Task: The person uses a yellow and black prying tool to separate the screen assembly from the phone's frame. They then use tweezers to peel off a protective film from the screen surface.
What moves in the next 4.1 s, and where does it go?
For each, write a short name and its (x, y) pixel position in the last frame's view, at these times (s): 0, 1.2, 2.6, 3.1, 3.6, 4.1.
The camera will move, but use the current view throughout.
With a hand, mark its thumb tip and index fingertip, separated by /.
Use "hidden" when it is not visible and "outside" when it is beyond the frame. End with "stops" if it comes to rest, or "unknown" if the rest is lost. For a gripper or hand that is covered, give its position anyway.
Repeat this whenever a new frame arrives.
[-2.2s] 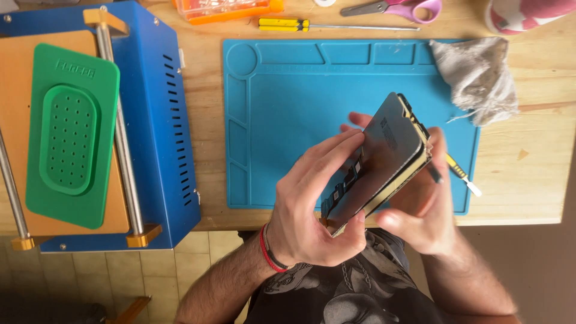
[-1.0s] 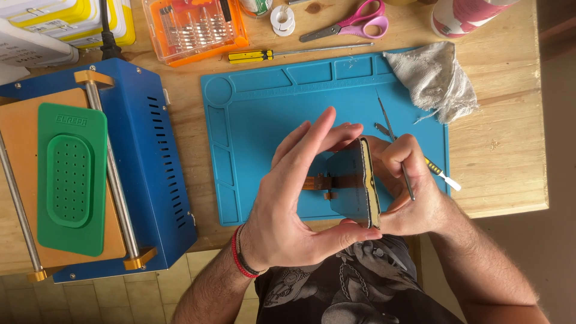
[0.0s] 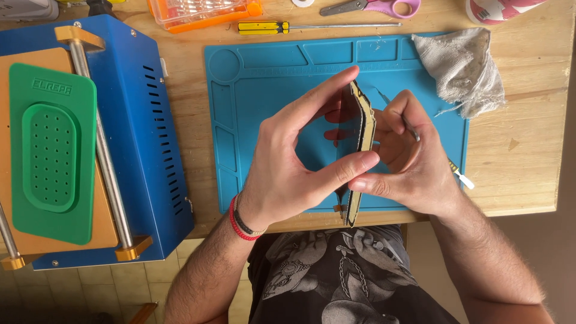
phone screen assembly with yellowish film: (358, 148) (353, 153) (321, 155) (322, 156) (314, 154) (303, 144)
metal scalpel: (402, 120) (402, 125) (365, 145) (369, 137) (366, 126) (355, 139)
left hand: (376, 157)/(357, 73) (363, 150)/(348, 75) (305, 146)/(315, 139) (295, 145)/(285, 163) (287, 140)/(285, 155) (293, 150)/(304, 119)
right hand: (358, 182)/(398, 138) (354, 175)/(398, 144) (321, 157)/(357, 148) (348, 155)/(367, 145) (336, 150)/(361, 138) (295, 165)/(345, 139)

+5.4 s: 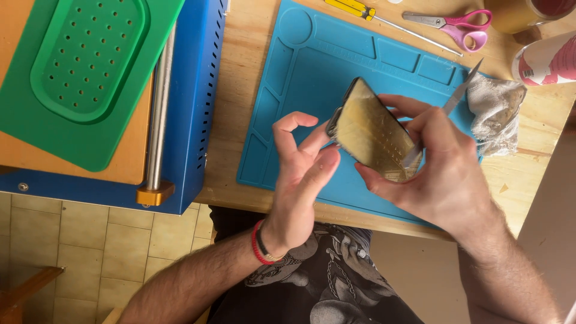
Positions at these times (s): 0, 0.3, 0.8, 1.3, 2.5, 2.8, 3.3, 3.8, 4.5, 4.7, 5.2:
phone screen assembly with yellowish film: (373, 131) (356, 139) (353, 136) (352, 132) (351, 134) (350, 135) (349, 134) (354, 136) (347, 142) (350, 142) (350, 147)
metal scalpel: (443, 113) (406, 115) (411, 113) (405, 104) (409, 110) (407, 110) (408, 109) (416, 109) (388, 84) (345, 69) (312, 82)
left hand: (333, 153)/(316, 132) (311, 189)/(290, 182) (343, 214)/(330, 195) (338, 203)/(321, 185) (322, 185)/(316, 156) (325, 187)/(317, 155) (332, 189)/(318, 153) (336, 195)/(316, 152) (345, 219)/(325, 149) stops
right hand: (361, 167)/(413, 145) (352, 169)/(386, 148) (347, 166)/(389, 149) (338, 161)/(382, 136) (342, 162)/(384, 143) (340, 162)/(384, 142) (340, 161)/(383, 142) (352, 155)/(391, 147) (351, 135)/(361, 111) (353, 100)/(320, 102) (333, 103)/(317, 117)

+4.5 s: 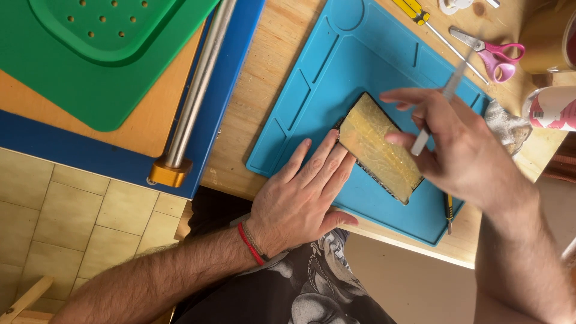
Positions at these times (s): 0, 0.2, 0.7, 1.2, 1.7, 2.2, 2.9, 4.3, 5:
metal scalpel: (444, 99) (398, 72) (355, 77) (344, 72) (368, 72) (426, 57) (458, 115) (454, 115) (481, 176)
left hand: (364, 227)/(354, 151) (363, 228)/(354, 155) (361, 223)/(351, 154) (358, 220)/(349, 156) (360, 218)/(354, 147) (363, 216)/(354, 145) (377, 213)/(356, 161) (379, 214)/(361, 165) (383, 223)/(356, 165)
right hand: (389, 143)/(406, 120) (394, 106)/(366, 101) (370, 105)/(352, 115) (369, 103)/(352, 110) (385, 108)/(379, 107) (425, 107)/(424, 100) (403, 136)/(423, 138) (400, 142)/(444, 133) (422, 187)/(463, 194)

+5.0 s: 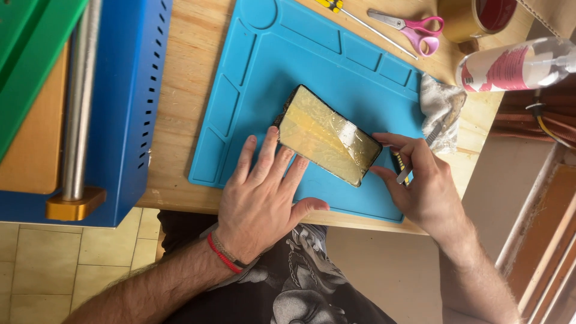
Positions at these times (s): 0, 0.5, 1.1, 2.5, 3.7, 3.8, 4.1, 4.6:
phone screen assembly with yellowish film: (328, 136) (325, 136) (333, 140) (340, 136) (356, 147) stops
metal scalpel: (423, 148) (431, 144) (415, 152) (423, 141) (415, 142) (462, 154) (425, 224) (390, 230)
left hand: (332, 212)/(301, 159) (312, 185)/(295, 161) (282, 172)/(278, 142) (302, 193)/(290, 133) (318, 162)/(379, 96) (319, 162)/(378, 93) (322, 164)/(370, 94) (323, 164)/(365, 92)
right hand: (374, 168)/(409, 169) (385, 164)/(406, 160) (355, 185)/(399, 172) (355, 181)/(398, 164) (364, 187)/(402, 160) (386, 207)/(431, 185) (457, 276)/(417, 236) (387, 228)/(389, 227)

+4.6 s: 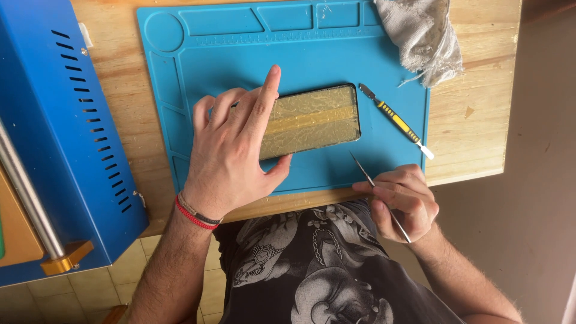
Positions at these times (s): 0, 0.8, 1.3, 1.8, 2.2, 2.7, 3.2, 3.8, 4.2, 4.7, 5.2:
phone screen assembly with yellowish film: (301, 122) (299, 123) (297, 124) (298, 125) (300, 124) (305, 125) (308, 127) (310, 123) (312, 121) stops
metal scalpel: (381, 198) (334, 188) (337, 185) (339, 171) (347, 169) (359, 162) (356, 168) (363, 161) stops
left hand: (286, 153)/(275, 71) (292, 151)/(274, 72) (290, 152)/(274, 74) (290, 153)/(275, 75) (290, 153)/(275, 77) (301, 157)/(273, 88) (301, 155)/(272, 89) (302, 155)/(275, 87) (302, 156)/(282, 87) stops
right hand: (378, 197)/(379, 196) (340, 193)/(329, 189) (347, 203)/(339, 198) (333, 183)/(334, 176) (345, 161)/(340, 161) (360, 160)/(348, 150) (345, 160)/(346, 156) (345, 141)/(350, 145) (344, 143)/(351, 148) (343, 143)/(354, 143) (343, 143)/(356, 150)

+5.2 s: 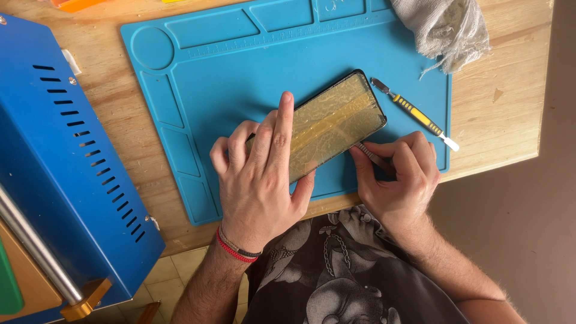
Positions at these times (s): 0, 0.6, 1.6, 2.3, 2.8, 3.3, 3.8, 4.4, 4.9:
phone screen assembly with yellowish film: (324, 127) (324, 126) (325, 126) (326, 125) (327, 125) (326, 131) (319, 133) (311, 134) (318, 137)
metal scalpel: (380, 161) (386, 161) (398, 152) (406, 149) (415, 145) (460, 105) (447, 144) stops
left hand: (314, 166)/(286, 98) (313, 165)/(284, 98) (314, 165)/(276, 99) (315, 164)/(274, 99) (318, 161)/(272, 100) (322, 165)/(276, 104) (316, 164)/(274, 104) (310, 161)/(264, 103) (307, 175)/(279, 107)
right hand: (355, 145)/(370, 151) (358, 141)/(374, 152) (376, 132)/(389, 145) (386, 131)/(401, 146) (403, 139)/(415, 150) (445, 96)/(461, 100) (377, 134)/(338, 74) (369, 132)/(335, 75) (371, 130)/(332, 80)

